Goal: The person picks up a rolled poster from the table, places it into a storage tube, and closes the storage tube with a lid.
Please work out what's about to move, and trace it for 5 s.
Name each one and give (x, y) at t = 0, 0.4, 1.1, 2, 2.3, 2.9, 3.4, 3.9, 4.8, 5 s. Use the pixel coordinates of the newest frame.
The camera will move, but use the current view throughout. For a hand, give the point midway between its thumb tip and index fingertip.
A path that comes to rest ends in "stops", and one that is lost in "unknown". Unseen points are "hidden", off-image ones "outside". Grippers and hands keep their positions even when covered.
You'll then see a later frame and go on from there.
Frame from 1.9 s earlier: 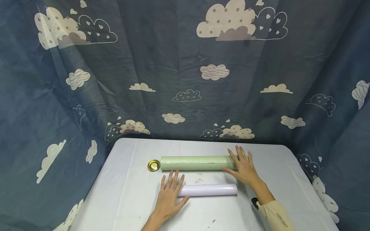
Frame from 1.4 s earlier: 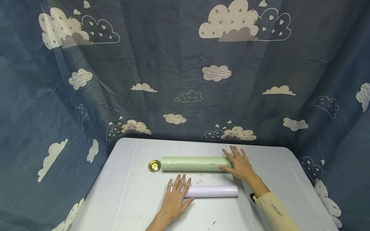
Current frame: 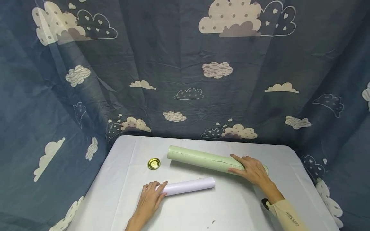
light green storage tube: (216, 162) (227, 161) (243, 162) (233, 165) (231, 166) (219, 170) (215, 172) (216, 172) (219, 172) (219, 172)
rolled white poster: (182, 187) (168, 180) (146, 157) (150, 158) (155, 159) (157, 164) (156, 166) (155, 167) (157, 164) (156, 163)
left hand: (173, 186) (159, 181) (138, 160) (146, 157) (149, 157) (161, 160) (165, 162) (161, 161) (154, 159) (154, 158)
right hand: (235, 162) (247, 163) (263, 165) (255, 167) (253, 168) (242, 170) (238, 171) (239, 172) (244, 173) (243, 173)

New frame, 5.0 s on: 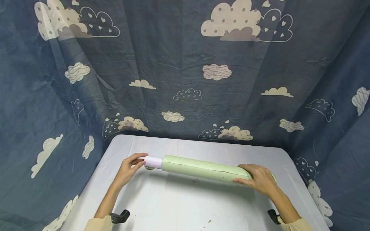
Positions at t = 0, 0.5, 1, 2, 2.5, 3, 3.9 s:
round gold metal lid: (150, 167) (150, 167) (150, 167) (150, 167) (152, 161) (154, 161) (165, 158)
left hand: (153, 157) (156, 158) (161, 161) (150, 166) (160, 162) (162, 162) (166, 154)

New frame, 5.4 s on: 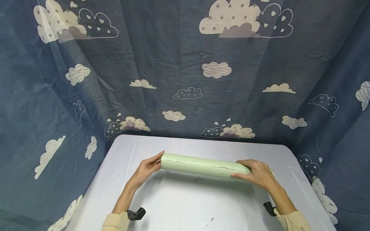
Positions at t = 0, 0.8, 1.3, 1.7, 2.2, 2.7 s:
light green storage tube: (216, 168) (215, 169) (208, 171) (201, 170) stops
left hand: (168, 158) (170, 155) (173, 163) (166, 164) (168, 166) (171, 165)

